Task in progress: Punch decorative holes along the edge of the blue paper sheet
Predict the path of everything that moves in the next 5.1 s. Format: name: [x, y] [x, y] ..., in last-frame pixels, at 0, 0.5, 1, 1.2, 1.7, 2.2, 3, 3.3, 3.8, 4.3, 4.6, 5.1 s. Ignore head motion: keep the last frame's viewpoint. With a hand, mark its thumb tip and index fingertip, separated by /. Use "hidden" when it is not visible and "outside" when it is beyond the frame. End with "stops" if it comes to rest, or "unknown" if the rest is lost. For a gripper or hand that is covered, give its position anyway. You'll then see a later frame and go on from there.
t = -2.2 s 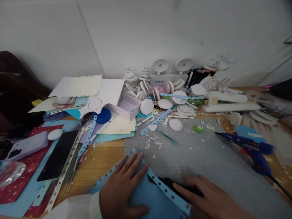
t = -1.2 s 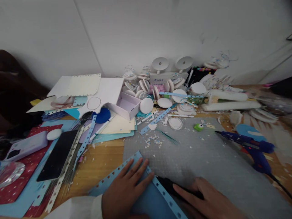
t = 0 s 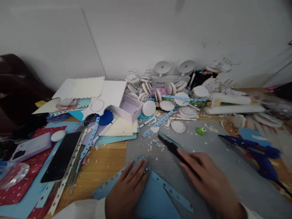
blue paper sheet: [151, 202] [154, 193] [171, 201] [177, 199] [174, 194] [166, 185] [164, 182] [169, 185] [172, 194] [169, 184] [168, 185] [164, 187]
blue punched paper strip: [171, 190] [147, 147] [107, 154] [105, 139] [103, 134] stops
black utility knife: [180, 155] [213, 153] stops
green craft punch: [202, 131] [202, 131] [202, 131] [202, 131] [202, 131] [201, 128] [170, 143] [177, 141] [165, 150] [161, 144] [163, 146] [160, 160]
left hand: outside/[153, 171] [129, 161]/[129, 143] [97, 140]/[98, 131] [100, 129]/[101, 116] [156, 180]/[158, 185] [152, 182]/[155, 183] [155, 168]/[148, 179] [155, 165]/[149, 178] [155, 173]/[149, 183] [154, 168]/[149, 179] [152, 169]/[155, 170] [146, 172]/[157, 157]
right hand: [179, 167]/[173, 152] [189, 188]/[186, 171] [196, 183]/[194, 189] [199, 175]/[194, 179] [200, 140]/[197, 134] [201, 130]/[198, 127] [170, 153]/[164, 141] [177, 153]/[170, 142] [164, 161]/[160, 150] [159, 155]/[155, 144] [161, 157]/[156, 140] [161, 167]/[153, 153]

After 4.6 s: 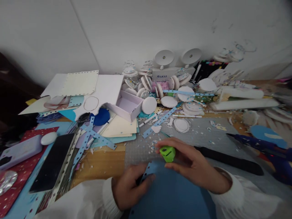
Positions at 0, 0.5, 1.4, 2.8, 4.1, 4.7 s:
blue paper sheet: [173, 198] [169, 201] [169, 200] [167, 196] [166, 204] [165, 210]
green craft punch: [167, 154] [164, 169] [163, 164] [168, 154] [162, 165] [160, 169]
left hand: [154, 177]/[157, 178] [148, 180]/[160, 165] [150, 179]/[157, 158] [153, 166]/[151, 165] [153, 172]/[150, 168] [168, 186]/[158, 171]
right hand: [165, 165]/[158, 145] [164, 175]/[155, 161] [162, 174]/[153, 152] [162, 168]/[161, 151] [159, 174]/[157, 166] [163, 174]/[159, 173]

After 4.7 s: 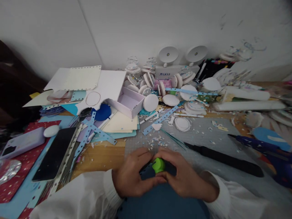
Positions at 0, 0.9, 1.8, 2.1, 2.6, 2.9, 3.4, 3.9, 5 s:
blue paper sheet: [162, 204] [161, 199] [160, 193] [161, 192] [161, 195] [163, 195] [164, 199] [164, 196] [163, 188]
green craft punch: [159, 165] [160, 161] [157, 164] [157, 167] [156, 167] [156, 167] [156, 172] [157, 166] [167, 143]
left hand: [166, 182]/[157, 167] [153, 165]/[152, 173] [161, 179]/[159, 158] [159, 177]/[158, 160] [156, 175]/[158, 159] [156, 173]/[161, 159] [158, 177]/[161, 165] [159, 174]/[160, 161] [150, 158]/[148, 166]
right hand: [161, 170]/[158, 169] [156, 173]/[153, 160] [158, 171]/[159, 167] [157, 170]/[152, 163] [161, 179]/[156, 166] [162, 167]/[159, 168] [161, 168]/[159, 173] [166, 167]/[158, 160] [168, 149]/[165, 141]

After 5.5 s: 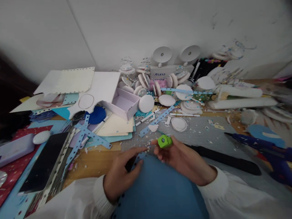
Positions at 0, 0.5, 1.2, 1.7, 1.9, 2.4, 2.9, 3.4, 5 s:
green craft punch: [165, 142] [150, 156] [145, 157] [147, 161] [147, 162] [145, 158] [145, 158] [141, 149] [161, 178]
teal tweezers: [172, 140] [172, 140] [187, 143] [177, 172] [176, 171] [177, 139] [185, 136] [168, 131] [171, 130]
left hand: [142, 161]/[147, 149] [152, 162]/[154, 151] [145, 162]/[146, 151] [148, 163]/[146, 160] [147, 163]/[146, 159] [147, 161]/[145, 157] [148, 161]/[146, 156] [142, 152]/[141, 148] [166, 194]/[154, 187]
right hand: [169, 134]/[154, 144] [162, 151]/[154, 150] [179, 146]/[179, 145] [167, 172]/[164, 168] [167, 170]/[160, 168] [171, 141]/[170, 138] [181, 136]/[182, 136] [172, 136]/[169, 129] [156, 188]/[164, 175]

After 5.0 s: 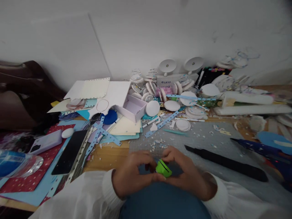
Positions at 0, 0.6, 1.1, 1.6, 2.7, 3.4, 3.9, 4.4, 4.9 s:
blue paper sheet: [163, 202] [163, 202] [163, 202] [163, 202] [160, 181] [161, 189] stops
green craft punch: [163, 169] [165, 156] [170, 143] [171, 140] [161, 153] [159, 156] stops
left hand: [166, 180]/[157, 176] [160, 165]/[159, 165] unknown
right hand: [158, 176]/[166, 167] [163, 165]/[164, 153] [172, 143]/[167, 142] [173, 139]/[169, 141] [160, 162]/[157, 154] [156, 166]/[154, 153] [154, 164]/[155, 155] [154, 165]/[157, 159] [156, 162]/[158, 159]

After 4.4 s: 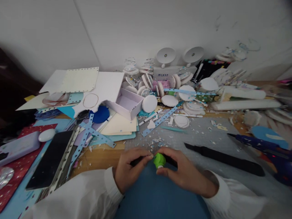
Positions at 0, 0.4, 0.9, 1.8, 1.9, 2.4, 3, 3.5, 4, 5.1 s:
blue paper sheet: [162, 199] [163, 199] [161, 196] [164, 208] [164, 209] [162, 204] [161, 203] [163, 202] [163, 196] [164, 193]
green craft punch: [159, 161] [161, 159] [159, 164] [161, 161] [162, 161] [159, 166] [159, 170] [158, 166] [158, 154] [166, 146]
left hand: [152, 157]/[154, 158] [157, 162]/[152, 154] [169, 187]/[155, 163] [162, 184]/[157, 162] [158, 175]/[157, 169] [155, 176]/[156, 162] [159, 177]/[160, 164] [157, 171]/[159, 162] [149, 157]/[148, 164] [147, 159]/[152, 158]
right hand: [155, 170]/[157, 162] [156, 167]/[158, 162] [159, 171]/[156, 163] [158, 169]/[156, 160] [159, 171]/[156, 156] [158, 171]/[155, 161] [162, 167]/[158, 169] [157, 170]/[156, 165] [156, 164]/[157, 150] [170, 151]/[165, 144]

